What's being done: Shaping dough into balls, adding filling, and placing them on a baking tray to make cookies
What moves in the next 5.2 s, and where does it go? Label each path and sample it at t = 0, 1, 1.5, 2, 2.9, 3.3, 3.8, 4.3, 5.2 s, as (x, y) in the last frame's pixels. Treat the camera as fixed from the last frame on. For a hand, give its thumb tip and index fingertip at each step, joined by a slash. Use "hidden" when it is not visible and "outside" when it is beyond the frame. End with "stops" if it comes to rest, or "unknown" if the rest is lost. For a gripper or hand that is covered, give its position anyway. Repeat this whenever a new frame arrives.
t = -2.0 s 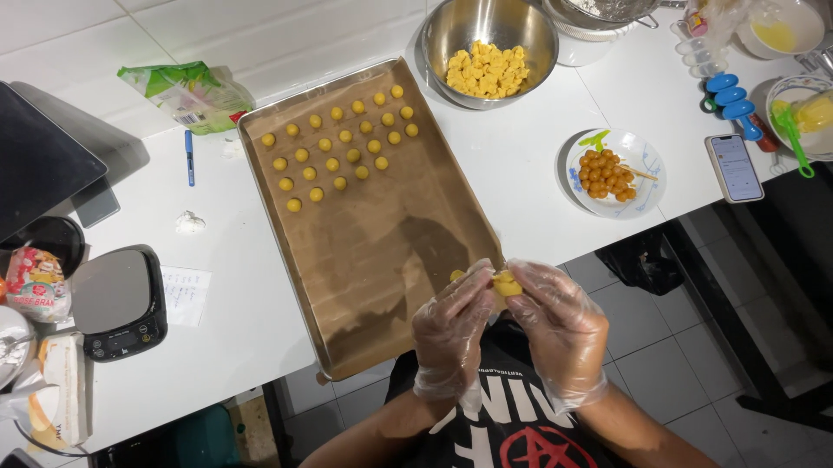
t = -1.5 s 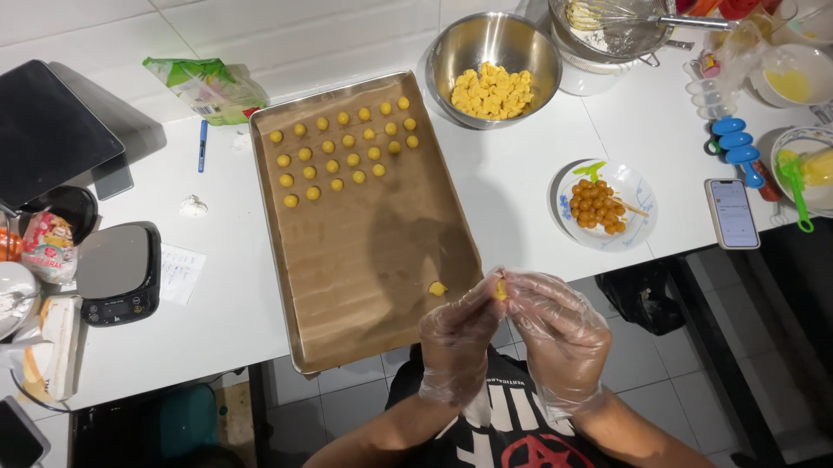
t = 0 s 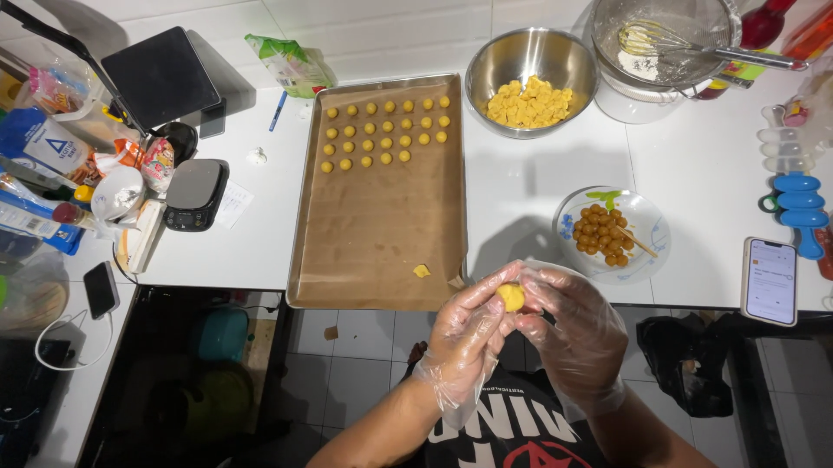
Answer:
yellow dough ball: (510, 298) (403, 253) (321, 238) hidden hidden hidden hidden hidden hidden
left hand: (497, 305)/(515, 271) (397, 255)/(414, 223) (310, 197)/(351, 186) (236, 236)/(278, 214) (222, 285)/(246, 231) (285, 247)/(354, 238) (391, 249)/(373, 255) (365, 278)/(450, 259) (342, 283)/(457, 260)
right hand: (522, 319)/(525, 281) (413, 275)/(428, 237) (272, 253)/(278, 212) (231, 270)/(245, 201) (252, 320)/(282, 237) (254, 346)/(284, 265) (359, 326)/(352, 263) (392, 402)/(373, 288) (398, 434)/(365, 308)

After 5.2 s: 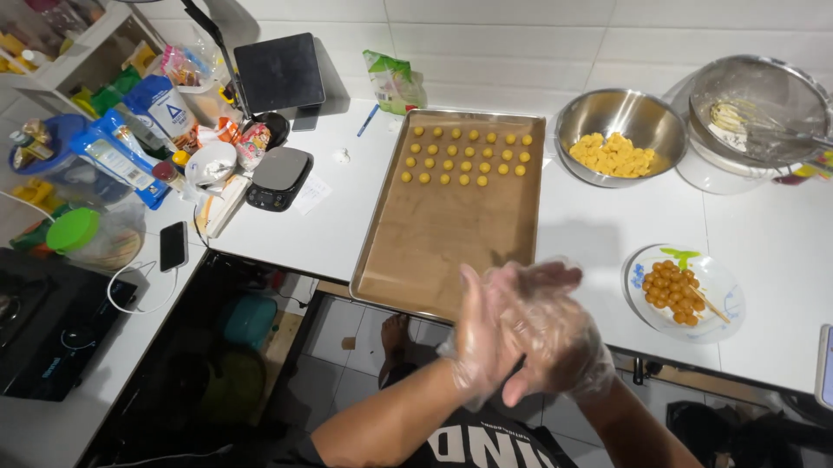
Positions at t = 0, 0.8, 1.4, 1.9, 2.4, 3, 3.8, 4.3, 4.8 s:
yellow dough ball: hidden hidden hidden hidden hidden (322, 202) (284, 201) (280, 198) (318, 196)
left hand: (458, 266)/(570, 267) (434, 244)/(520, 254) (280, 190)/(347, 196) (199, 177)/(249, 157) (191, 155)/(235, 109) (327, 163)/(351, 151) (280, 158)/(318, 136) (275, 146)/(310, 121) (337, 155)/(379, 152)
right hand: (513, 411)/(495, 287) (443, 361)/(421, 263) (244, 266)/(260, 192) (194, 221)/(238, 173) (234, 232)/(248, 159) (332, 184)/(335, 160) (288, 224)/(304, 193) (287, 220)/(302, 192) (285, 196)/(303, 172)

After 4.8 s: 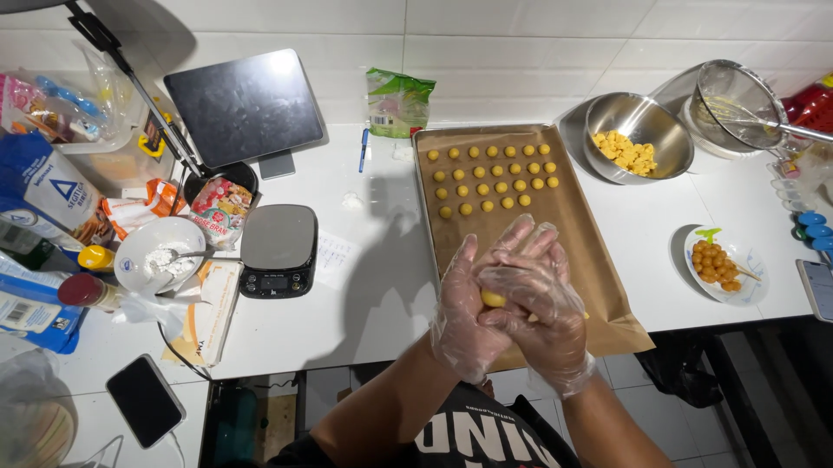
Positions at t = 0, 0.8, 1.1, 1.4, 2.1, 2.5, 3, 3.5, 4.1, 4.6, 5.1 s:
yellow dough ball: (493, 298) (491, 300) (484, 312) (495, 329) (537, 277) (561, 234) (575, 217) (567, 217) (572, 234) (562, 273) (549, 203)
left hand: (471, 232)/(527, 220) (482, 249)/(525, 215) (466, 255)/(529, 223) (473, 257)/(550, 241) (504, 227)/(558, 204) (525, 202)/(564, 176) (530, 190)/(558, 158) (553, 180)/(572, 157) (544, 197)/(580, 180) (529, 243)/(567, 231) (446, 280)/(465, 272)
right hand: (474, 315)/(489, 277) (492, 328)/(519, 285) (488, 342)/(531, 278) (500, 352)/(497, 292) (544, 296)/(567, 266) (567, 255)/(568, 228) (566, 233)/(569, 210) (572, 233)/(577, 212) (585, 249)/(575, 211) (569, 270)/(549, 259) (548, 210)/(542, 195)

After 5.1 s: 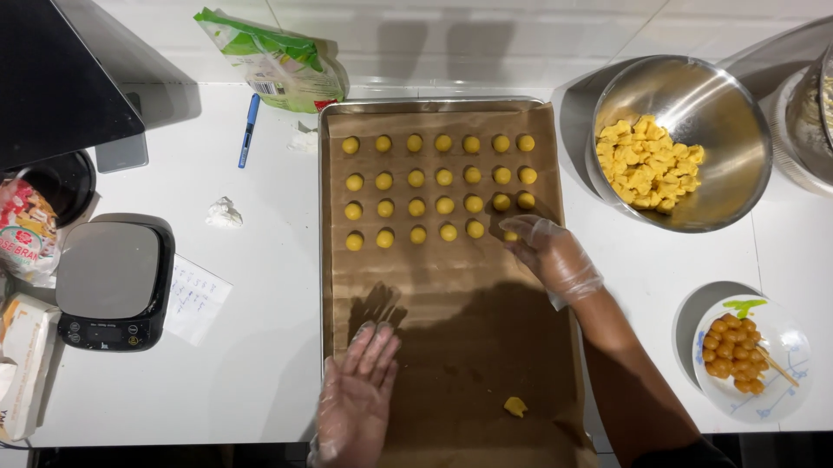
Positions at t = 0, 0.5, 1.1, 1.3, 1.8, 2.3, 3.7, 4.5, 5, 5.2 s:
left hand: (327, 357)/(371, 327) (303, 379)/(345, 347) (294, 381)/(335, 350) (290, 386)/(333, 356) (284, 392)/(326, 361) (283, 392)/(325, 361) (264, 408)/(309, 374) (254, 421)/(298, 384) (320, 389)/(310, 349) (375, 286)/(351, 245)
right hand: (505, 247)/(502, 223) (498, 236)/(490, 215) (505, 235)/(502, 219) (500, 236)/(498, 211) (477, 242)/(468, 216) (487, 239)/(469, 221) (437, 243)/(424, 220) (433, 235)/(421, 229) (478, 281)/(512, 235) (514, 268)/(542, 222)

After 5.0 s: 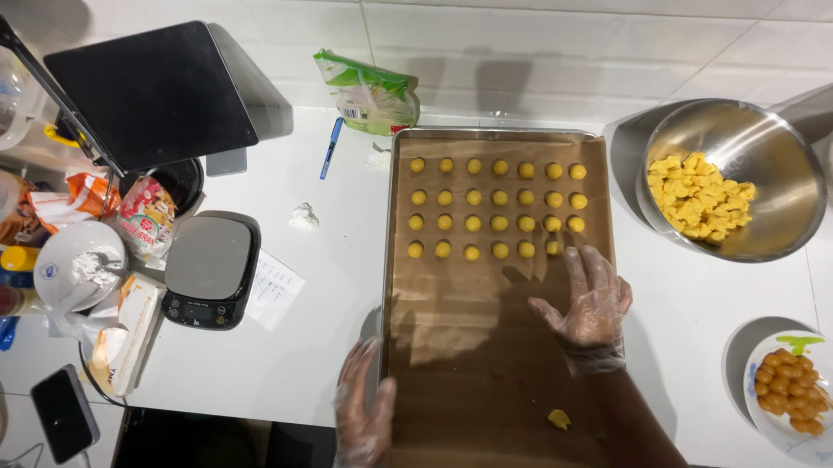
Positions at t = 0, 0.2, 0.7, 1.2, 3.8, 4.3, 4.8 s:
left hand: (385, 377)/(375, 343) (437, 290)/(420, 251) (366, 305)/(343, 278) (325, 336)/(300, 315) unknown
right hand: (533, 293)/(569, 252) (565, 286)/(594, 244) (538, 257)/(535, 230) (543, 258)/(533, 235) (674, 159)/(671, 158) (677, 165)/(678, 169) (762, 294)/(728, 283)

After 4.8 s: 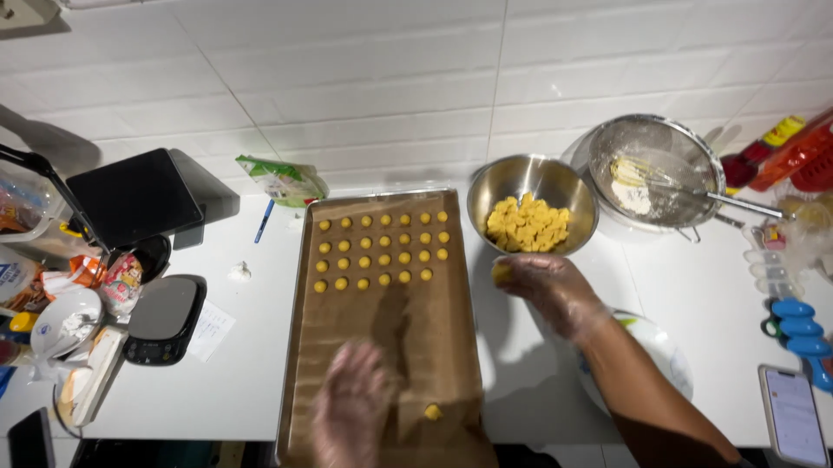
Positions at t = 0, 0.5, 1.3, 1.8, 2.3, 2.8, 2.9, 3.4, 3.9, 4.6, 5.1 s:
larger yellow dough piece: (501, 273) (475, 343) outside hidden hidden hidden hidden outside outside (594, 446) (530, 423)
small yellow dough scrap: hidden hidden hidden (488, 456) (479, 443) outside outside outside outside (646, 412) (549, 379)
left hand: (325, 376)/(341, 350) (425, 409)/(435, 396) (398, 435)/(452, 423) (434, 435)/(506, 425) (441, 435)/(492, 406) outside/(514, 446) outside/(516, 444) (449, 465)/outside (480, 448)/(544, 453) (587, 379)/(655, 391) (504, 369)/(551, 353)
right hand: (511, 266)/(499, 265) (424, 464)/(415, 450) outside/(430, 459) outside outside outside outside outside outside (594, 442)/(584, 402) (683, 382)/(688, 376)

